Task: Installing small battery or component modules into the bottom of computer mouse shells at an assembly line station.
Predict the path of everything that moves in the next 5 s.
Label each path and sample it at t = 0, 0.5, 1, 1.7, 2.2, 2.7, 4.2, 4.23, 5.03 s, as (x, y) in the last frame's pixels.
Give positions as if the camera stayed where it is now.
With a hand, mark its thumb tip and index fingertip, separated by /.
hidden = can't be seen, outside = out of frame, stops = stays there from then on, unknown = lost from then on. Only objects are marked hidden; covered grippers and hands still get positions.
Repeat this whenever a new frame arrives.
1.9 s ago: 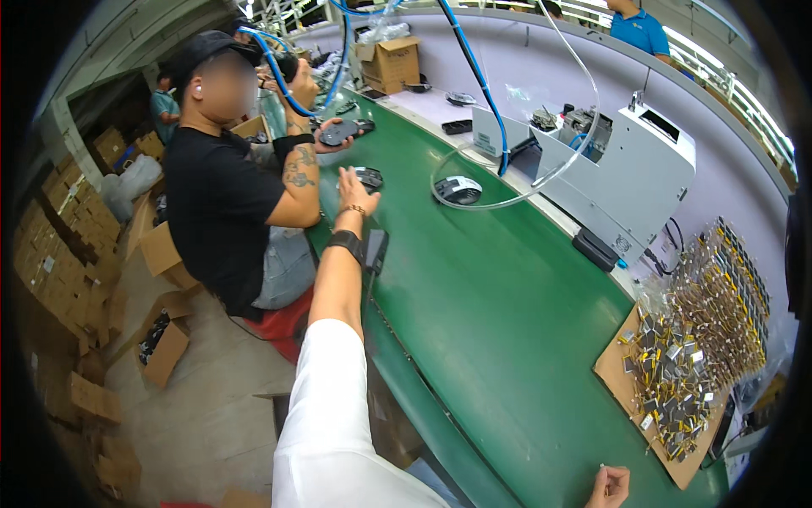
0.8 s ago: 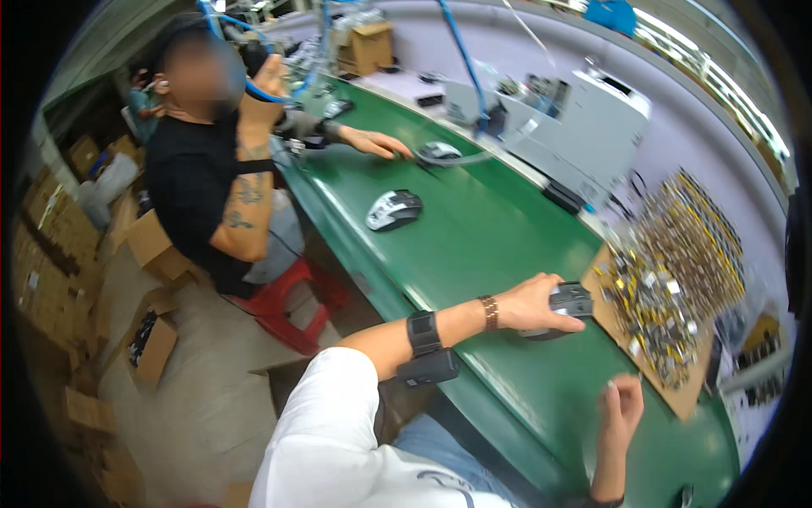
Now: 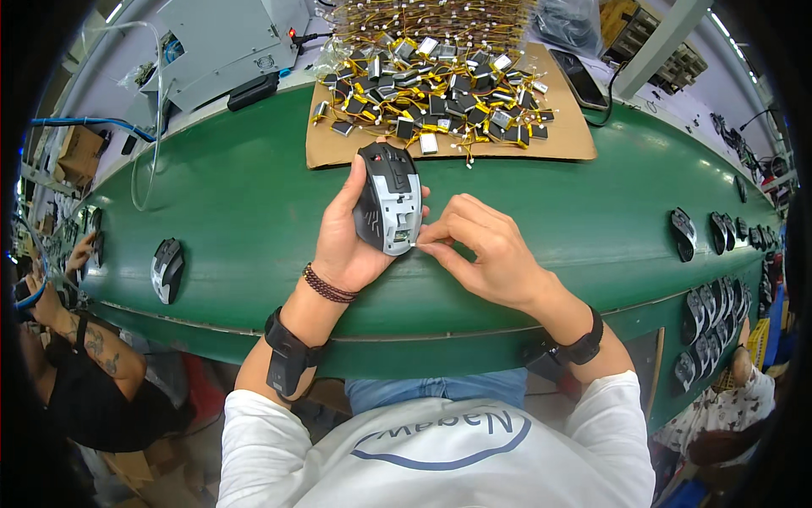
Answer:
small battery with yellow tape and wires: hidden hidden hidden hidden hidden (461, 205) (422, 229) (421, 229) (398, 229)
left hand: (353, 159)/(408, 163) (359, 161)/(406, 168) (362, 164)/(405, 167) (356, 164)/(398, 168) (345, 164)/(391, 166) (329, 166)/(386, 162) (332, 188)/(383, 167) (331, 189)/(381, 168) (328, 175)/(386, 162)
right hand: (432, 247)/(436, 240) (428, 243)/(431, 238) (434, 247)/(432, 240) (427, 246)/(435, 241) (416, 245)/(424, 237) (437, 226)/(444, 186) (439, 235)/(436, 220) (438, 235)/(434, 219) (423, 250)/(412, 232)

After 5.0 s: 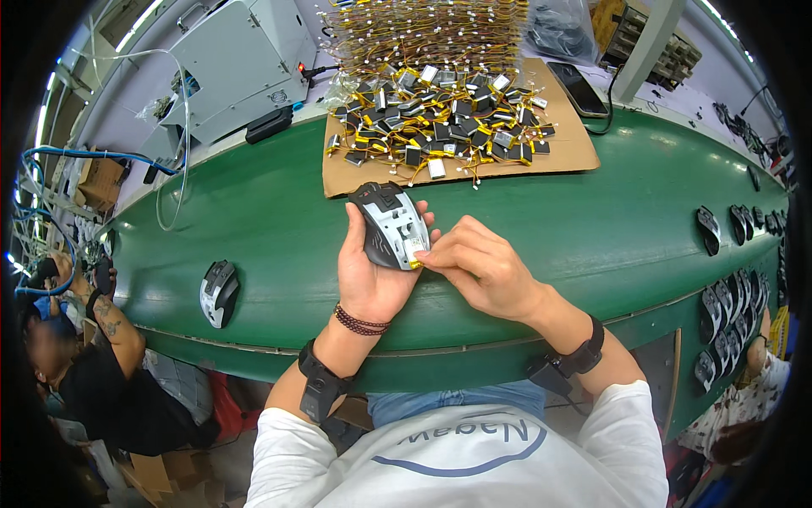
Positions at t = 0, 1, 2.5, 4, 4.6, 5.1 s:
black and silver mouse shell: (391, 226) (406, 227) (410, 243) (557, 247) stops
black and silver mouse shell: (219, 293) (219, 293) (219, 293) (273, 284) (396, 240) (423, 240)
small battery with yellow tape and wires: (414, 251) (429, 247) (426, 263) (562, 264) stops
small battery with yellow tape and wires: hidden hidden hidden (462, 111) (485, 267) hidden
left hand: (348, 204)/(400, 189) (373, 211)/(425, 205) (386, 217)/(431, 216) (305, 285)/(268, 253) (454, 239)/(456, 219) (438, 223)/(405, 171)
right hand: (438, 270)/(425, 255) (440, 255)/(452, 249) (440, 275)/(437, 263) (473, 107)/(468, 105) (472, 245)/(466, 244) (461, 227)/(462, 219)

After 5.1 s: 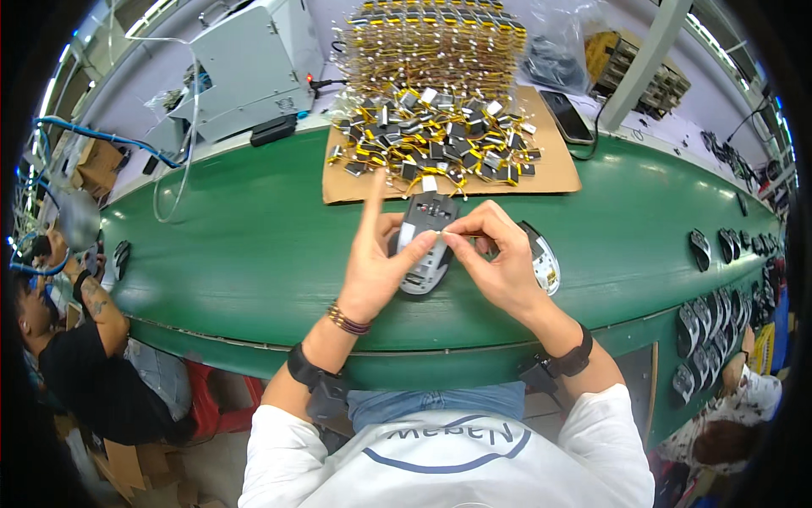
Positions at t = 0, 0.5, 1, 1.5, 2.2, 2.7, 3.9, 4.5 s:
black and silver mouse shell: (425, 241) (403, 237) (405, 239) (411, 241) (388, 226) (397, 230) (407, 230) (414, 243)
small battery with yellow tape and wires: hidden hidden hidden hidden (450, 266) (445, 229) (417, 258) (421, 261)
left hand: (431, 235)/(403, 187) (385, 209)/(410, 209) (383, 214)/(414, 207) (391, 217)/(415, 209) (354, 206)/(396, 196) (365, 210)/(407, 203) (370, 217)/(412, 202) (384, 221)/(425, 217)
right hand: (451, 240)/(452, 233) (442, 276)/(441, 268) (431, 278)/(438, 273) (433, 280)/(438, 274) (439, 279)/(445, 255) (448, 238)/(435, 227) (428, 270)/(433, 261) (432, 274)/(431, 264)

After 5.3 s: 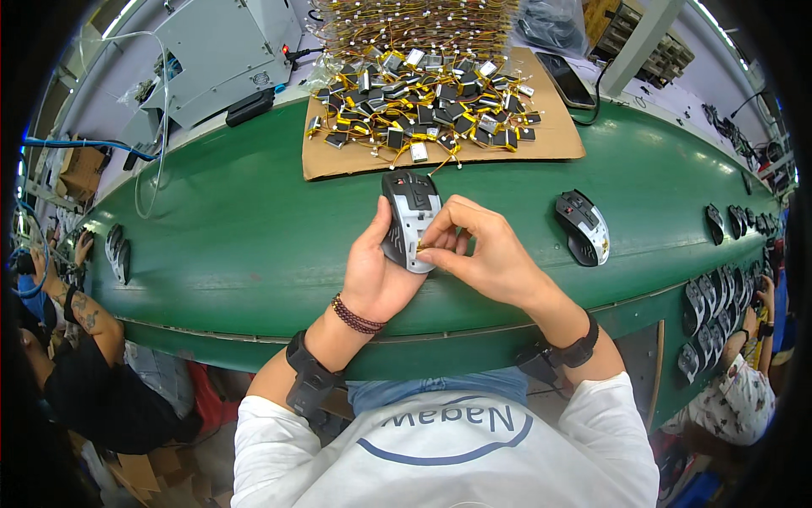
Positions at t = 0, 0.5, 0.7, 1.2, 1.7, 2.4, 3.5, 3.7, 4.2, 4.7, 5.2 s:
black and silver mouse shell: (411, 221) (401, 219) (403, 216) (403, 214) (534, 241) stops
black and silver mouse shell: (122, 260) (122, 260) (122, 260) (122, 260) (122, 260) (130, 260) (406, 176) (497, 189) (414, 181) (337, 211) (341, 212)
small battery with yellow tape and wires: (421, 243) (401, 237) (412, 239) (407, 232) (553, 257) stops
left hand: (381, 198)/(429, 194) (368, 196)/(414, 187) (372, 200)/(416, 188) (370, 193)/(415, 179) (454, 255)/(457, 232) (140, 255)/(121, 275) (410, 226)/(409, 209) (423, 224)/(422, 207) (417, 228)/(390, 174) (375, 187)/(381, 156) (363, 186)/(375, 156)
right hand: (431, 253)/(437, 242) (431, 245)/(426, 236) (433, 255)/(438, 248) (467, 224)/(460, 214) (477, 167)/(470, 154) (477, 101)/(478, 107) (429, 215)/(431, 223) (440, 216)/(440, 212) (440, 228)/(443, 219) (422, 249)/(428, 241) (419, 251)/(422, 244)

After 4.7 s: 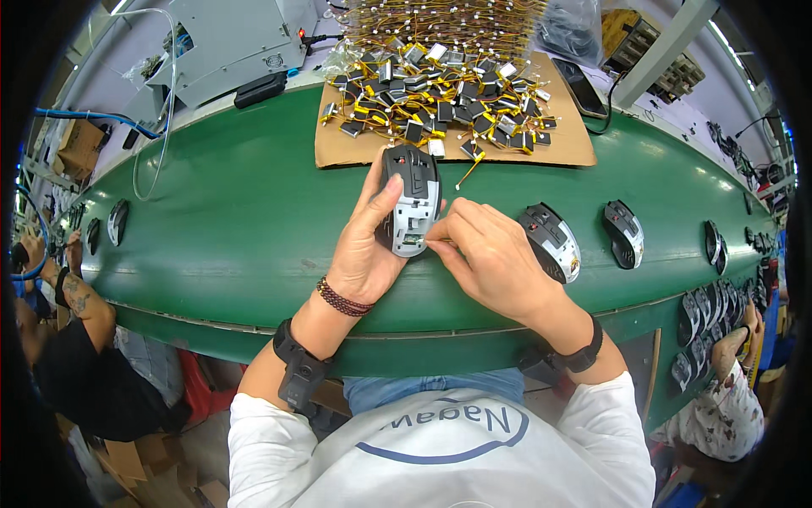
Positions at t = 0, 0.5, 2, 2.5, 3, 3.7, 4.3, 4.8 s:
black and silver mouse shell: (410, 201) (404, 203) (401, 200) (401, 202) (405, 207) (400, 200) (418, 207) (520, 201)
small battery with yellow tape and wires: hidden hidden hidden hidden hidden (449, 257) (433, 202) (415, 242)
left hand: (395, 178)/(400, 147) (383, 177)/(394, 147) (369, 179)/(413, 163) (370, 180)/(413, 164) (371, 185)/(412, 171) (349, 176)/(393, 156) (353, 179)/(392, 164) (350, 184)/(383, 148)
right hand: (439, 245)/(445, 237) (434, 246)/(439, 239) (433, 242)/(440, 238) (433, 241)/(442, 237) (436, 246)/(438, 244) (441, 266)/(435, 232) (442, 206)/(419, 184) (425, 249)/(425, 196)

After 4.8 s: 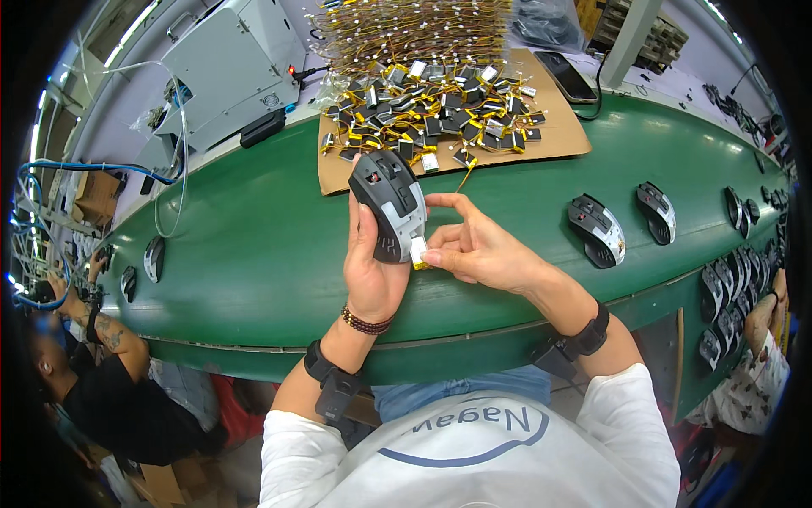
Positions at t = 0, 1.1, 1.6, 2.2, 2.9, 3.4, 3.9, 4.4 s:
black and silver mouse shell: (388, 206) (387, 201) (395, 208) (402, 220) (405, 222) (412, 221) (468, 250) (494, 265)
black and silver mouse shell: (154, 258) (154, 258) (154, 258) (154, 258) (154, 258) (154, 258) (154, 258) (169, 247)
small battery with yellow tape and wires: (419, 253) (414, 240) (415, 234) (411, 238) (420, 240) (423, 239) (483, 271) (508, 290)
small battery with yellow tape and wires: (464, 159) (464, 159) (464, 159) (464, 159) (464, 159) (464, 159) (464, 159) (457, 178)
left hand: (349, 206)/(377, 169) (351, 203)/(371, 167) (360, 200)/(392, 174) (372, 203)/(414, 188) (377, 205)/(410, 192) (381, 208)/(419, 191) (452, 252)/(456, 225) (164, 238)/(145, 257)
right hand: (427, 258)/(425, 208) (419, 243)/(424, 210) (431, 245)/(434, 214) (431, 254)/(429, 242) (435, 257)/(441, 248) (442, 260)/(434, 254) (491, 190)/(481, 178) (453, 168)/(444, 166)

